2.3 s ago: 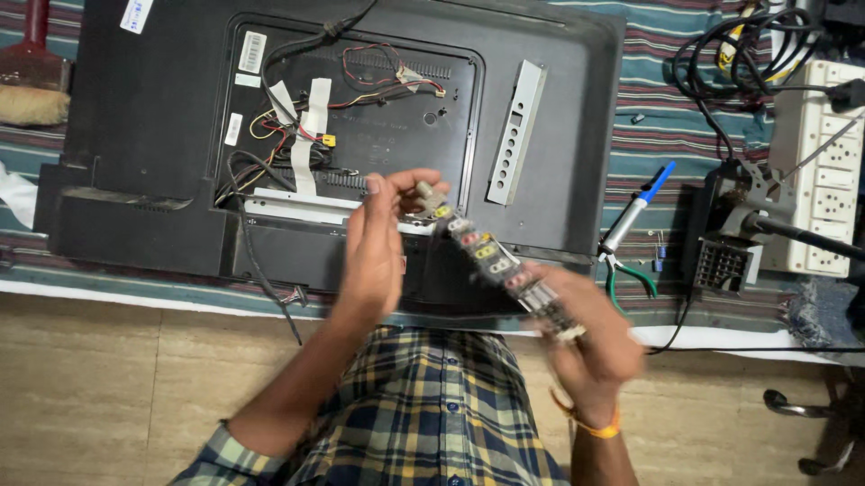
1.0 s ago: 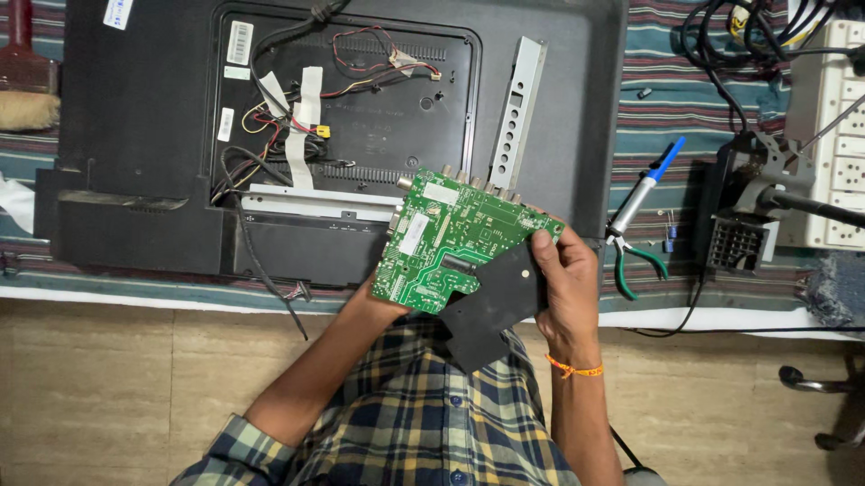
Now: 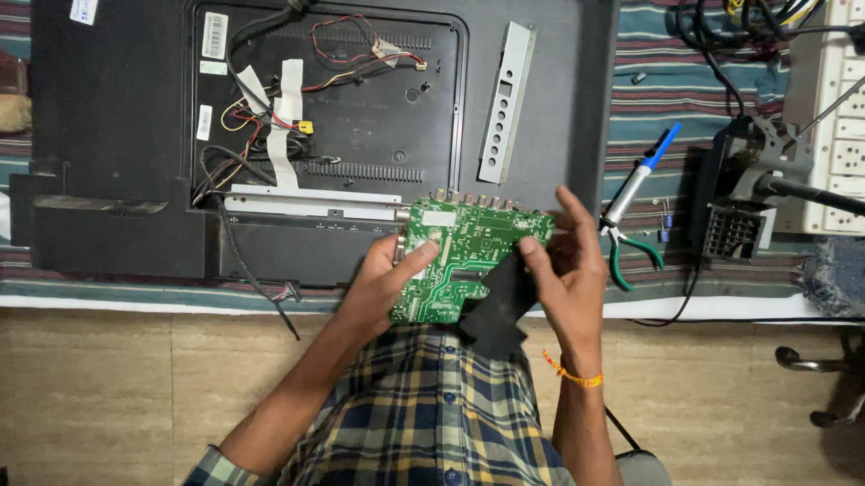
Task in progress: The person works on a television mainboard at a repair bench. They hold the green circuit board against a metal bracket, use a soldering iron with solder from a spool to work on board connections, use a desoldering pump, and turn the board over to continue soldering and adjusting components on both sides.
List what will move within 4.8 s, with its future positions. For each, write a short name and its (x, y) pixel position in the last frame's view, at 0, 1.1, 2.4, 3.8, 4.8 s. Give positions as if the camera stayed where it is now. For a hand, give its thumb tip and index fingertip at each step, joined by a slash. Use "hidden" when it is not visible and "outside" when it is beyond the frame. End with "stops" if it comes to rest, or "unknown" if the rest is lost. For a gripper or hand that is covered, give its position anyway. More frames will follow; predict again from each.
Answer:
green circuit board: (466, 257) (454, 249) (462, 237) stops
soldering iron: (781, 186) (850, 203) (758, 270) (647, 280) (579, 277)
blue and silver desoldering pump: (641, 175) (641, 175) (641, 175) (279, 153) (247, 206)
left hand: (434, 245)/(450, 245) (423, 233)/(388, 186) (751, 177)/(785, 162) (194, 81)/(294, 187) (174, 228)/(262, 170)
right hand: (526, 241)/(553, 199) outside/(858, 188) (748, 231)/(735, 231) (669, 278)/(647, 275) (601, 268)/(587, 259)

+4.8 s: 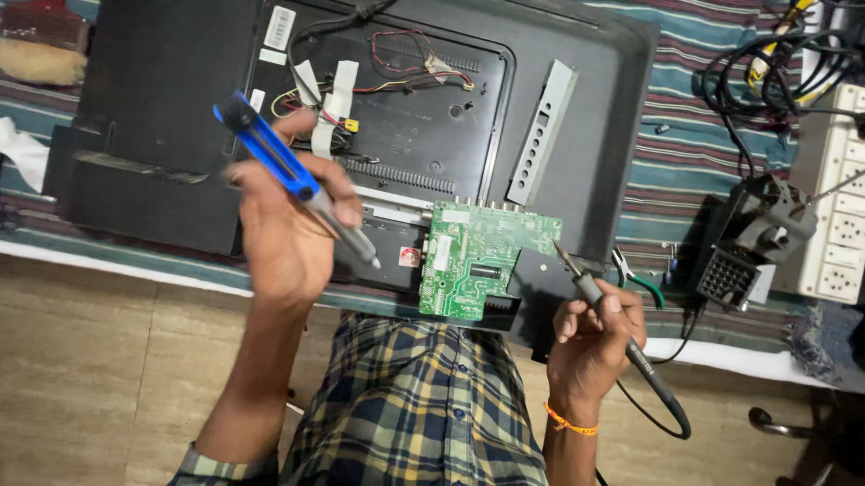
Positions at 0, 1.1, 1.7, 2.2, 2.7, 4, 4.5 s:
soldering iron: (600, 302) (551, 280) (541, 276) (540, 275) (541, 274) (623, 285) (841, 291)
blue and silver desoldering pump: (300, 182) (391, 181) (402, 181) (402, 181) (413, 188) (339, 158) (387, 136)
left hand: (228, 191)/(313, 152) (398, 170)/(350, 130) (419, 185)/(364, 143) (421, 187)/(370, 145) (433, 199)/(383, 153) (284, 132)/(315, 104) (400, 157)/(394, 109)
right hand: (615, 300)/(602, 289) (524, 298)/(537, 282) (522, 308)/(534, 291) (521, 308)/(534, 292) (519, 309)/(531, 290) (606, 298)/(619, 293) (842, 288)/(843, 290)

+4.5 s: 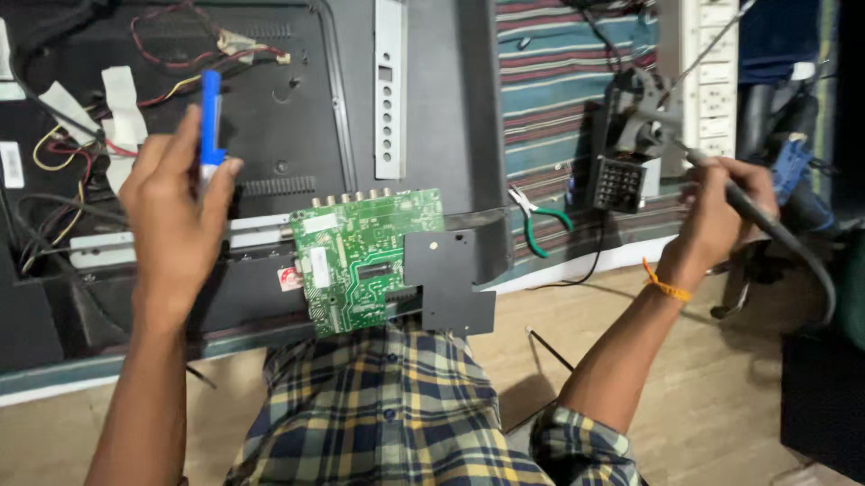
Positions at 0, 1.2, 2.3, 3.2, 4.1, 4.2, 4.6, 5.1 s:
green circuit board: (365, 257) (389, 264) (329, 255) (329, 253) (326, 244) stops
soldering iron: (710, 169) (665, 132) stops
left hand: (235, 169)/(200, 115) (294, 276)/(285, 219) (257, 224)/(293, 204) (256, 212)/(288, 202) (252, 282)/(277, 247) (252, 288)/(278, 252) (265, 287)/(291, 253) (251, 277)/(277, 245)
right hand: (713, 162)/(714, 163) (472, 299)/(490, 289) (331, 289)/(328, 271) (334, 276)/(330, 264) (336, 309)/(334, 277) (339, 306)/(336, 278) (342, 290)/(346, 277) (335, 292)/(334, 275)

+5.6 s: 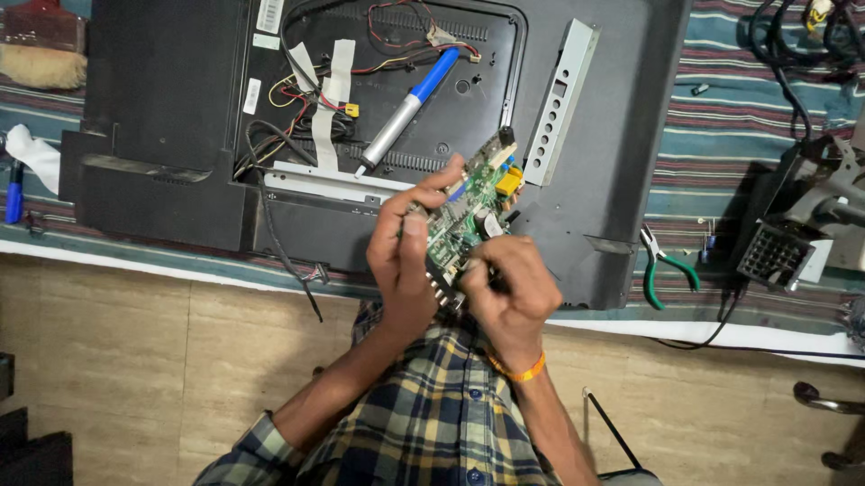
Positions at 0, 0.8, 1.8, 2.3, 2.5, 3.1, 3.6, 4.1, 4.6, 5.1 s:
green circuit board: (466, 223) (461, 214) (461, 231) (452, 234) (448, 233) (464, 239) (453, 231) stops
small dark capacitor: (465, 249) (470, 247) (650, 236) (696, 172) stops
small blue capacitor: (711, 242) (711, 242) (711, 242) (711, 242) (711, 247) (697, 258) (475, 274) (469, 301) (627, 296) (498, 261)
left hand: (416, 217)/(441, 201) (401, 200)/(428, 184) (390, 197)/(394, 175) (386, 207)/(374, 176) (374, 203)/(360, 176) (392, 220)/(392, 208) (447, 273)/(460, 275) (456, 301)/(455, 307) (331, 227)/(332, 234) (415, 238)/(410, 219)
right hand: (483, 255)/(487, 248) (467, 250)/(503, 239) (660, 243)/(673, 234) (683, 276)/(693, 265) (684, 262)/(704, 251) (687, 238)/(705, 245) (496, 277)/(480, 261) (472, 309)/(470, 291) (615, 292)/(626, 276) (503, 269)/(509, 251)

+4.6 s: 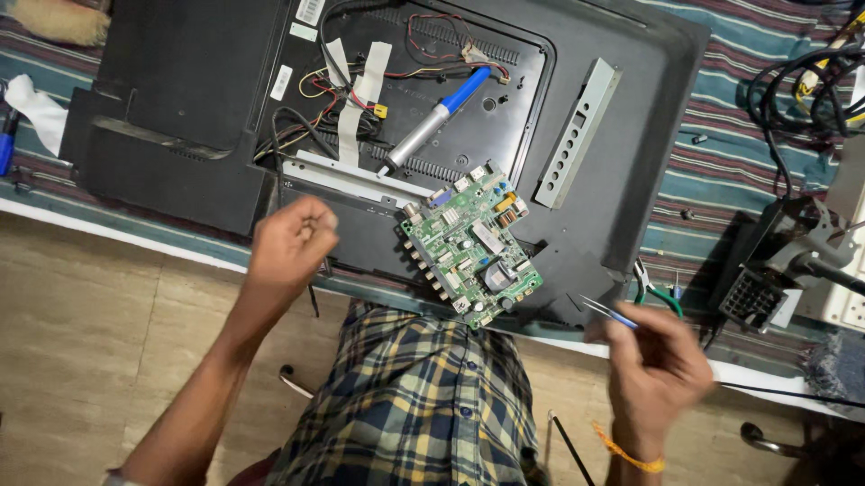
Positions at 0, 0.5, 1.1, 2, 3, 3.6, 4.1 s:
green circuit board: (470, 246) (471, 243) (496, 251) (499, 250) (499, 244) (585, 237) (689, 236)
small blue capacitor: (624, 321) (504, 275) (503, 289) (502, 285) (486, 265) hidden hidden
left hand: (342, 222)/(341, 229) (422, 244)/(419, 225) (442, 278)/(432, 252) (442, 277)/(433, 252) (443, 266)/(435, 238) (544, 239)/(553, 197) (647, 268)/(677, 183)
right hand: (611, 316)/(622, 302) (505, 284)/(513, 267) (500, 302)/(515, 294) (501, 301)/(511, 287) (480, 294)/(490, 270) (557, 300)/(605, 250) (610, 304)/(642, 266)

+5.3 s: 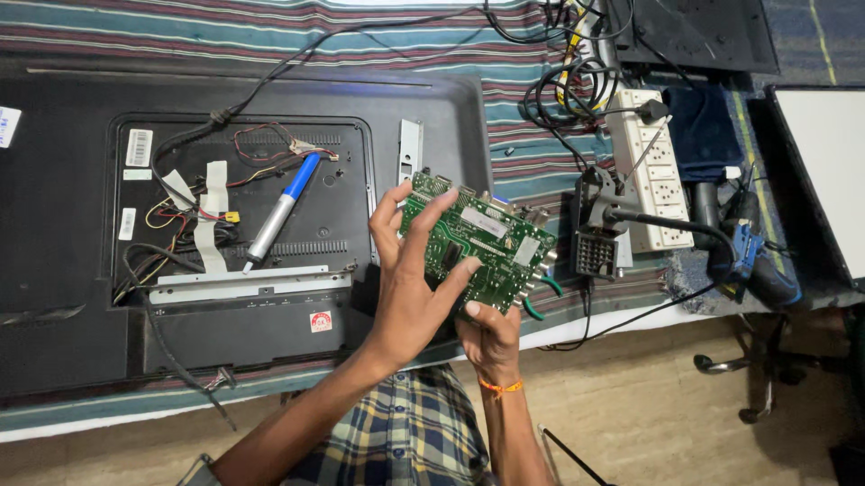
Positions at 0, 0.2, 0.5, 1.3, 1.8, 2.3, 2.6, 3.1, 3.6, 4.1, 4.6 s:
green circuit board: (480, 243) (473, 241) (473, 233) (363, 268) (366, 290) stops
black soldering iron stand: (599, 224) (599, 224) (599, 224) (599, 224) (599, 224) (599, 224) (599, 224) (599, 224) (580, 225) (595, 239) (625, 233)
left hand: (473, 265)/(448, 196) (480, 266)/(440, 192) (484, 263)/(452, 189) (352, 317)/(336, 290) (330, 316)/(324, 297) (337, 315)/(332, 297) (333, 318)/(328, 294) (328, 322)/(322, 302) stops
right hand: (472, 305)/(475, 265) (470, 305)/(478, 261) (466, 300)/(480, 252) (375, 340)/(377, 275) (555, 270)/(563, 266) (539, 281)/(549, 281) (518, 322)/(523, 325) (606, 303)/(598, 299) (573, 263)/(595, 259) (610, 268)/(604, 267) (641, 268)/(644, 269)

